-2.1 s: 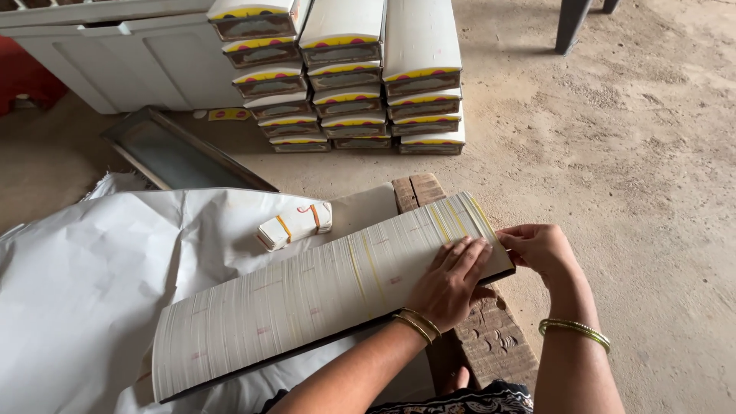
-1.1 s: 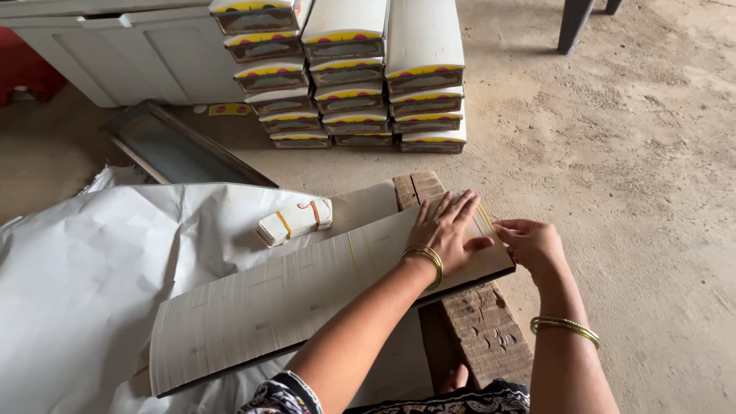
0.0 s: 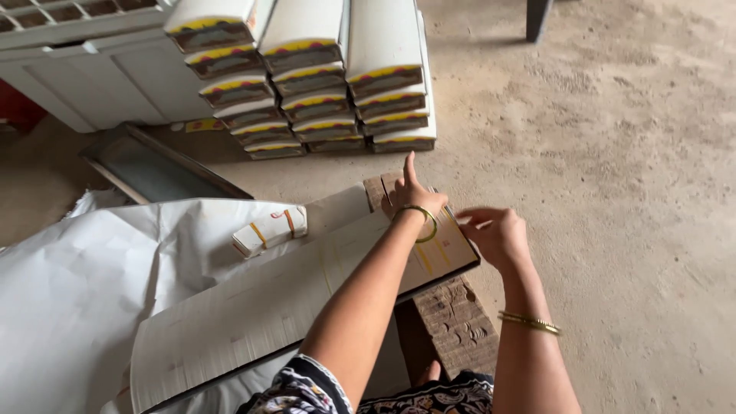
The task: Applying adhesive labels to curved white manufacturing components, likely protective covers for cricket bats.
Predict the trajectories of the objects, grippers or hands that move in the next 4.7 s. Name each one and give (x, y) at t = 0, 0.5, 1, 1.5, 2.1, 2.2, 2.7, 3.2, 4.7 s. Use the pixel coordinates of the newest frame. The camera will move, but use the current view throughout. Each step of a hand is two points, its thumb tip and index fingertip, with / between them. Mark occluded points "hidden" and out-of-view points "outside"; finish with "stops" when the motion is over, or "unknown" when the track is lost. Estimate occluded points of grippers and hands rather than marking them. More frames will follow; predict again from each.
long metal tray packed with white paper blanks: (299, 301) (334, 296) (334, 285) (328, 282) (302, 294) stops
left hand: (443, 202)/(407, 151) (197, 351)/(182, 335) (180, 372)/(176, 355) (355, 322)/(332, 272) (418, 293)/(410, 239) (434, 290)/(432, 236) (461, 271)/(458, 224) (448, 287)/(435, 228) (449, 216)/(409, 157)
right hand: (461, 225)/(462, 217) (462, 222)/(465, 212) (487, 235)/(486, 230) (493, 254)/(494, 251) (470, 246)/(473, 245) (468, 247)/(471, 245) (469, 246)/(470, 245) (465, 249)/(467, 246) (464, 247)/(459, 226)

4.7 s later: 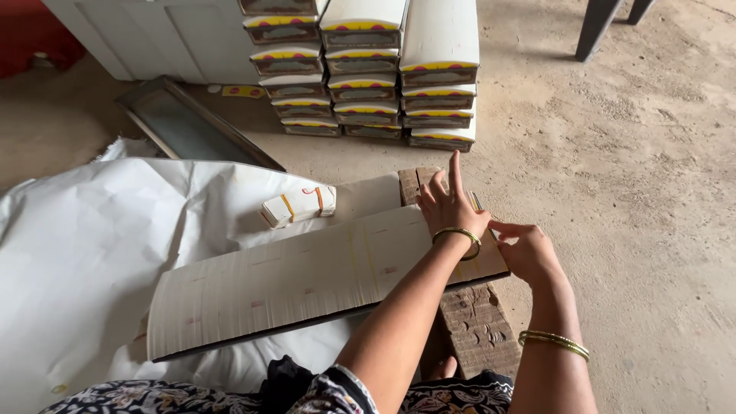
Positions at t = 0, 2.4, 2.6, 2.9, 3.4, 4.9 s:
left hand: (483, 214)/(453, 150) outside outside outside outside outside

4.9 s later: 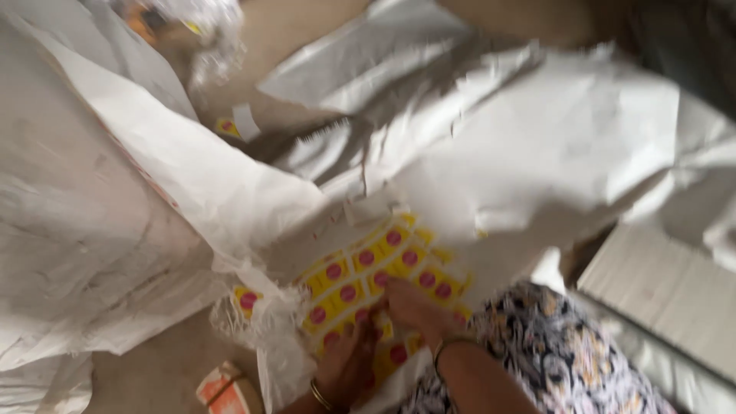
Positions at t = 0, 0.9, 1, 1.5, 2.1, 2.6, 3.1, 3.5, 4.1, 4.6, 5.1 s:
small bunch of yellow and pink printed blanks: (362, 325) (367, 333) (369, 332) (376, 358) (373, 349) (366, 348) (361, 329) (553, 398) (542, 400) (544, 395) (552, 406)
left hand: (373, 348)/(374, 331) (368, 342)/(374, 331) (363, 352)/(369, 339) (351, 367)/(358, 356) (353, 369)/(353, 366) (346, 351)/(346, 349) (352, 357)/(358, 350) (502, 383)/(529, 365) outside/(527, 347) (523, 406)/(509, 337) (529, 383)/(543, 386)
right hand: (393, 304)/(374, 305) (399, 305)/(372, 306) (399, 305)/(372, 307) (394, 311)/(366, 318) (372, 327)/(349, 339) (372, 334)/(346, 340) (366, 306)/(348, 296) outside/(541, 374) outside/(559, 370) (564, 411)/(561, 376) outside/(593, 404)

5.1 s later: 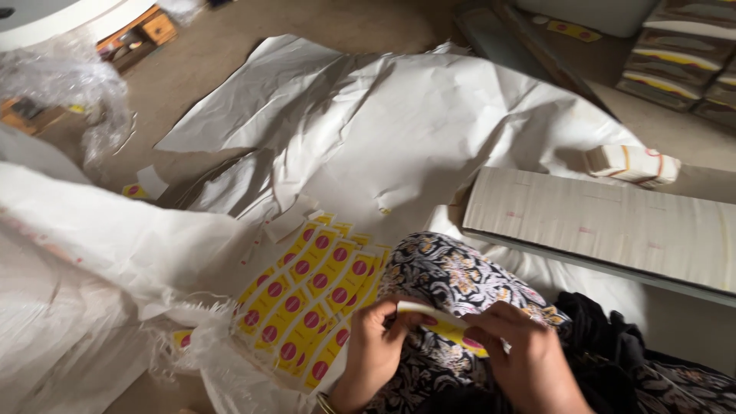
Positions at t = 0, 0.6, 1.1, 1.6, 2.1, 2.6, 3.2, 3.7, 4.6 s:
small bunch of yellow and pink printed blanks: (446, 330) outside outside outside outside outside outside outside hidden
left hand: (421, 315)/(430, 312) (670, 236)/(669, 187) outside outside outside outside outside outside outside
right hand: (481, 333)/(470, 314) outside outside outside outside outside outside outside outside

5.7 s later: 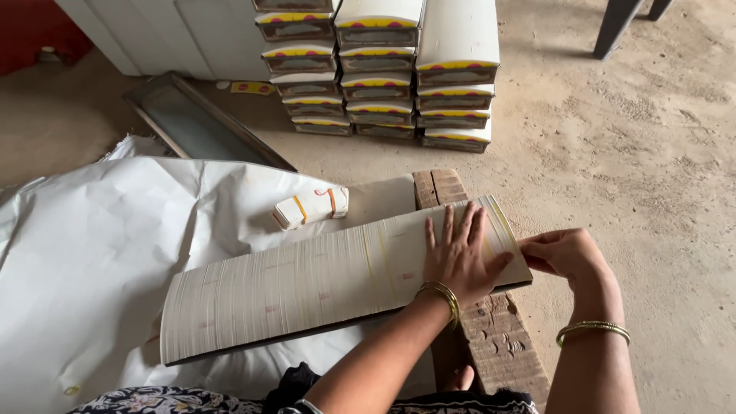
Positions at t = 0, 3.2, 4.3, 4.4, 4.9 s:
left hand: (512, 253)/(478, 206) outside outside outside outside
right hand: (525, 245)/(523, 245) (184, 394)/(186, 381) outside outside outside

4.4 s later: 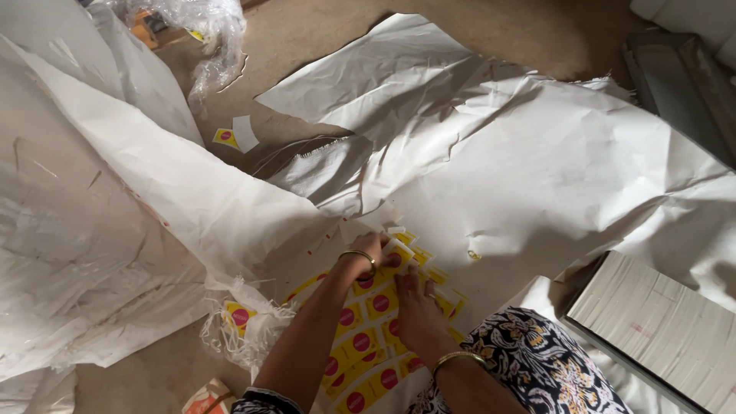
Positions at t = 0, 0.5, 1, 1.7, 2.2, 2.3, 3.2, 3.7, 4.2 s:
small bunch of yellow and pink printed blanks: (384, 253) (383, 260) (374, 270) (378, 268) (397, 254) (438, 286) (515, 395) (494, 389) outside
left hand: (398, 259)/(389, 246) (391, 262)/(388, 253) (368, 256)/(373, 252) (345, 285)/(336, 259) (332, 297)/(324, 276) (328, 298)/(319, 278) (459, 383)/(473, 331) (486, 390)/(487, 366) outside/(650, 407)
right hand: (406, 322)/(399, 278) (399, 335)/(397, 285) (389, 287)/(401, 262) (368, 271)/(373, 273) (394, 267)/(398, 257) (441, 309)/(439, 284) outside/(539, 390) outside/(530, 389) outside

